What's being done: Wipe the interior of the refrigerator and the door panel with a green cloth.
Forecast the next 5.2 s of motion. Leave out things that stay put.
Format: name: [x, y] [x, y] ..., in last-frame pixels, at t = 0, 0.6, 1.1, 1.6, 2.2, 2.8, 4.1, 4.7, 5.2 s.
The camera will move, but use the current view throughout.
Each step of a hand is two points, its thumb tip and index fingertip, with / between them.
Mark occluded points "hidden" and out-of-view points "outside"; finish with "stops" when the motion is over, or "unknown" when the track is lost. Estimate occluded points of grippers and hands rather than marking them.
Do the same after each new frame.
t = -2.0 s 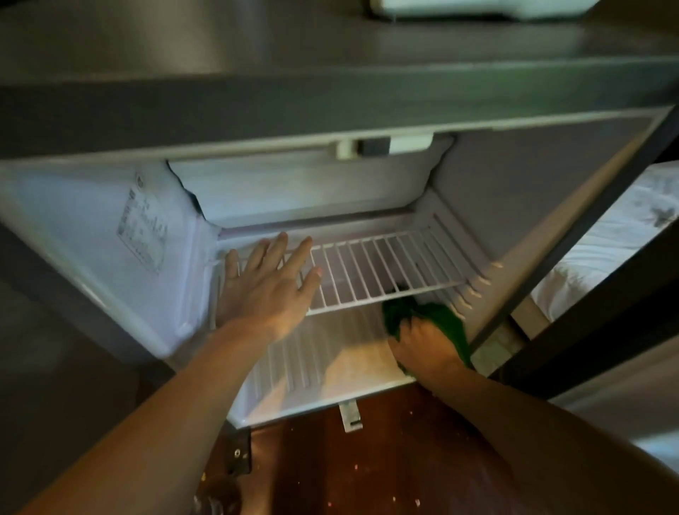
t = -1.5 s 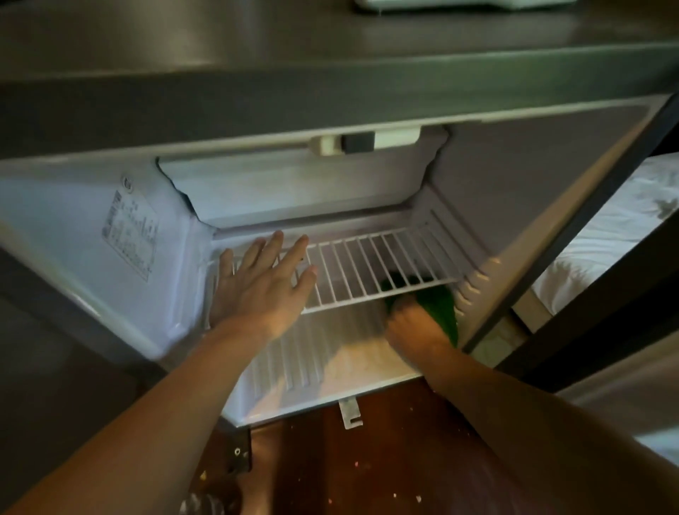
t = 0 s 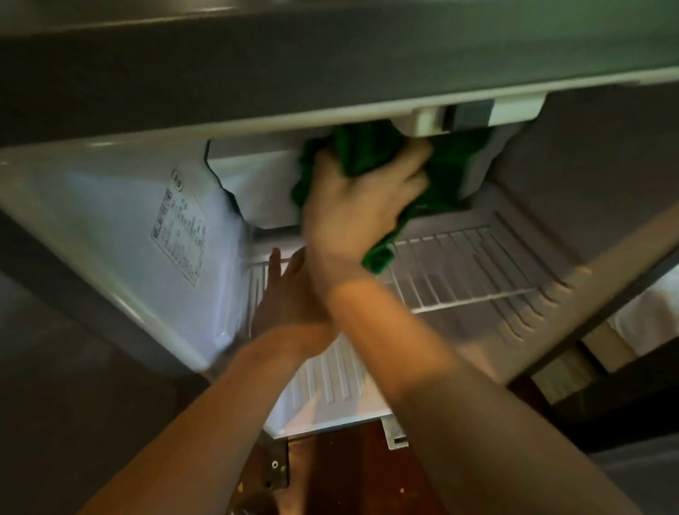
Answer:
green cloth: [387, 175] [431, 178] [433, 174] [436, 170] [433, 350] [342, 355] [398, 333] [447, 408] hidden
left hand: [334, 280]/[323, 245] [337, 276]/[335, 231] [338, 277]/[336, 240] [334, 273]/[333, 232] [321, 270]/[314, 268] [326, 266]/[317, 253] [326, 267]/[316, 248] [377, 299]/[349, 268] unknown
right hand: [321, 157]/[401, 131] [409, 132]/[459, 94] unknown

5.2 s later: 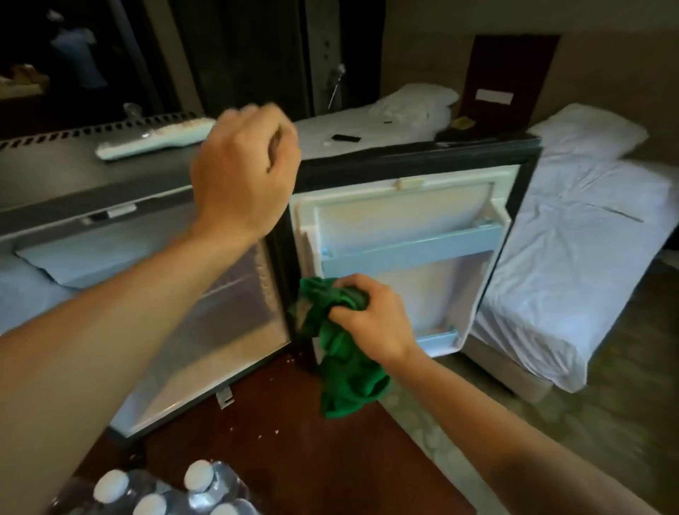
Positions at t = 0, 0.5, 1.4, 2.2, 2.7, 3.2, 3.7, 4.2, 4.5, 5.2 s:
green cloth: [342, 350] [526, 193] [368, 221] [357, 216] [463, 326] [384, 299] [381, 316] [457, 302] [584, 106] [544, 129]
mini fridge door: [408, 255] [391, 272] [408, 262] [396, 259] [393, 262] [397, 268] [400, 268] [386, 265] [383, 285] [393, 278]
left hand: [280, 130]/[288, 141] [354, 141]/[345, 168] [351, 137]/[345, 163] [349, 135]/[336, 161] [384, 136]/[364, 159] [390, 135]/[375, 163] [393, 135]/[375, 166] [388, 131]/[373, 160] [382, 141]/[380, 164] [366, 144]/[359, 168]
right hand: [329, 313]/[328, 292] [556, 155]/[575, 170] [324, 228]/[363, 192] [320, 217]/[358, 201] [468, 315]/[500, 323] [362, 306]/[383, 273] [369, 317]/[398, 302] [487, 294]/[519, 289] [544, 100]/[592, 65] [524, 118]/[538, 82]

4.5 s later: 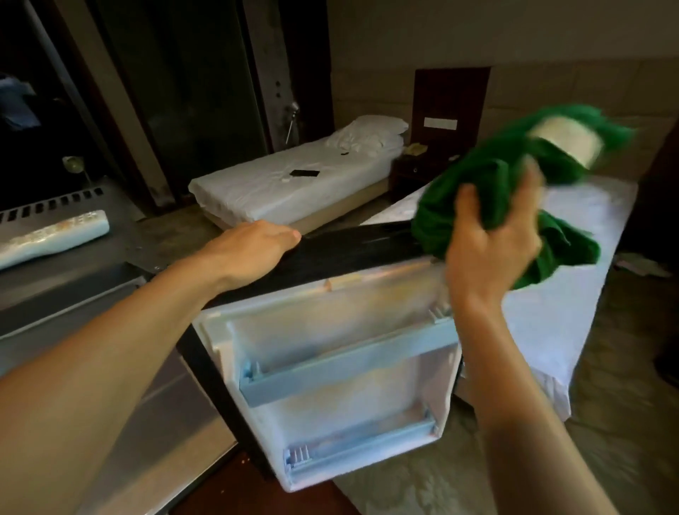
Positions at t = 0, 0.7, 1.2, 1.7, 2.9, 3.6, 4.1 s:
green cloth: [515, 191] [478, 204] [284, 254] [126, 393] [35, 483] [118, 487] hidden
mini fridge door: [339, 361] [350, 351] [334, 354] [303, 367] stops
left hand: [301, 229]/[305, 251] [284, 232]/[277, 263] [183, 282]/[177, 297] outside outside outside outside
right hand: [470, 186]/[516, 145] [455, 193]/[464, 154] [244, 235]/[271, 200] [69, 402]/[60, 363] outside outside/[66, 497] unknown

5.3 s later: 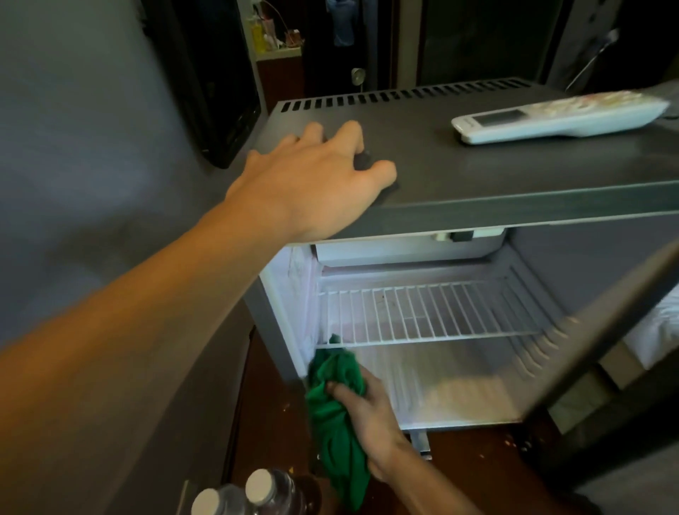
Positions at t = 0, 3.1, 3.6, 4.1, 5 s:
green cloth: [337, 419] hidden [503, 460] hidden outside
mini fridge door: [637, 457] [637, 457] [637, 457] [637, 457] outside

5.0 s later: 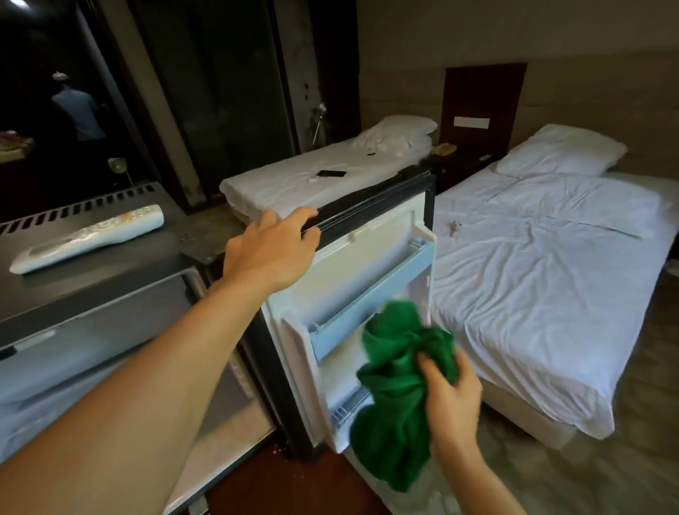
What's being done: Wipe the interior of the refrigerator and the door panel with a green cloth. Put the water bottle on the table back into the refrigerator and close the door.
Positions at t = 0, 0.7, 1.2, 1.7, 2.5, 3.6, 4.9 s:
green cloth: [401, 391] [403, 322] [347, 396] outside outside stops
mini fridge door: [355, 303] [377, 307] [374, 304] [337, 333] stops
clear water bottle with white cap: hidden hidden hidden outside outside outside [33, 388]
left hand: [314, 221]/[315, 206] [326, 231]/[329, 203] [316, 237]/[320, 207] [212, 367]/[221, 299] outside outside outside
right hand: [419, 359]/[425, 351] [407, 309]/[407, 306] [341, 384]/[343, 375] [301, 490]/[293, 469] outside [20, 502]/[56, 463] [14, 344]/[37, 338]

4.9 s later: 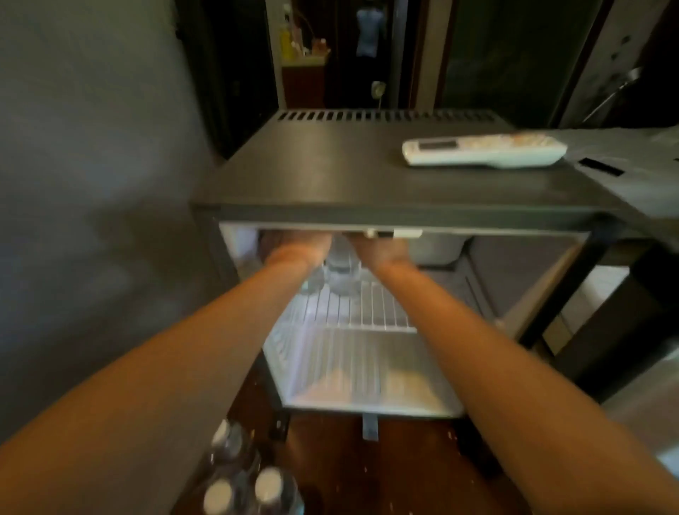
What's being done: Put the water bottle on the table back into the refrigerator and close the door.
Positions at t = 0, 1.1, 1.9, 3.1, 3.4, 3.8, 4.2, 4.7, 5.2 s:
clear water bottle with white cap: [311, 271] [287, 281] hidden hidden hidden hidden hidden hidden hidden
clear water bottle with white cap: [344, 263] [332, 283] hidden hidden hidden hidden hidden hidden hidden
clear water bottle with white cap: hidden outside [309, 292] [293, 272] stops
clear water bottle with white cap: hidden outside [352, 288] [338, 270] stops
clear water bottle with white cap: [225, 499] [225, 499] hidden outside outside [366, 361] [422, 294] [414, 273] [395, 278]
clear water bottle with white cap: [277, 493] [277, 493] hidden outside outside [435, 368] [464, 285] [445, 274] [445, 281]
left hand: [330, 215]/[312, 215] outside [313, 243]/[303, 250] [231, 503]/[225, 492] [250, 507]/[243, 493] [376, 324]/[360, 305] [433, 251]/[420, 257] [421, 216]/[402, 209] [296, 339]/[303, 330]
right hand: [350, 221]/[354, 222] outside [348, 256]/[358, 257] outside/[266, 467] [286, 495]/[303, 463] [437, 325]/[454, 313] [461, 257]/[473, 255] [453, 225]/[459, 229] [338, 367]/[343, 348]

